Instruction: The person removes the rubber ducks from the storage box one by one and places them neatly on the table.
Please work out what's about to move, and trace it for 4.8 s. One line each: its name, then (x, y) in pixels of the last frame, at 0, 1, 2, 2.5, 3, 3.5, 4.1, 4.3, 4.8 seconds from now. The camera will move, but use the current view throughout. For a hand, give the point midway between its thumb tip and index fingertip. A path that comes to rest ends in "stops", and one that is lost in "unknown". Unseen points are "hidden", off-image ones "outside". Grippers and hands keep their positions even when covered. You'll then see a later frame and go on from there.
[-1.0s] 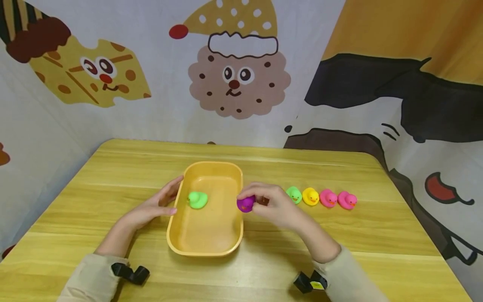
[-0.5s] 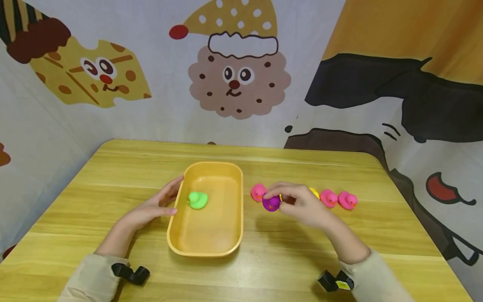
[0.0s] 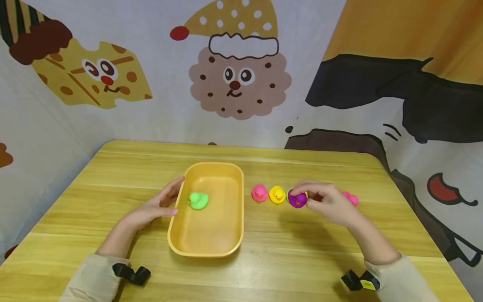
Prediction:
purple rubber duck: (297, 198) (351, 195) (371, 196) (370, 200) (369, 202) stops
right hand: (301, 200) (352, 194) (373, 195) (372, 198) stops

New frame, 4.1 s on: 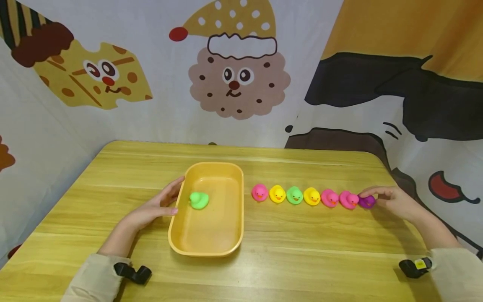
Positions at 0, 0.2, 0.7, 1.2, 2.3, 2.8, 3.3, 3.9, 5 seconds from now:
right hand: (372, 200) (372, 200) (371, 200) (374, 193) (336, 171) (293, 174) (252, 185) (215, 194) (193, 195)

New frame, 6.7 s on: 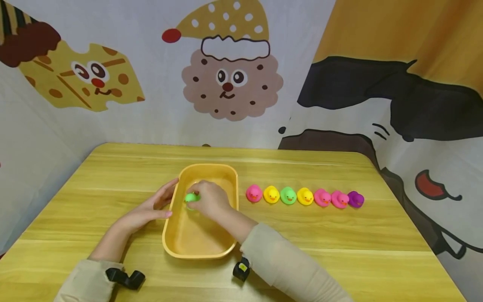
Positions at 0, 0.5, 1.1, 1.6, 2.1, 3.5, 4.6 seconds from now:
green rubber duck: (192, 200) (194, 196) (201, 194) (219, 196) (246, 193) (326, 190) (375, 196)
right hand: (187, 200) (187, 196) (197, 196) (217, 198) (247, 196) (331, 193) (381, 196)

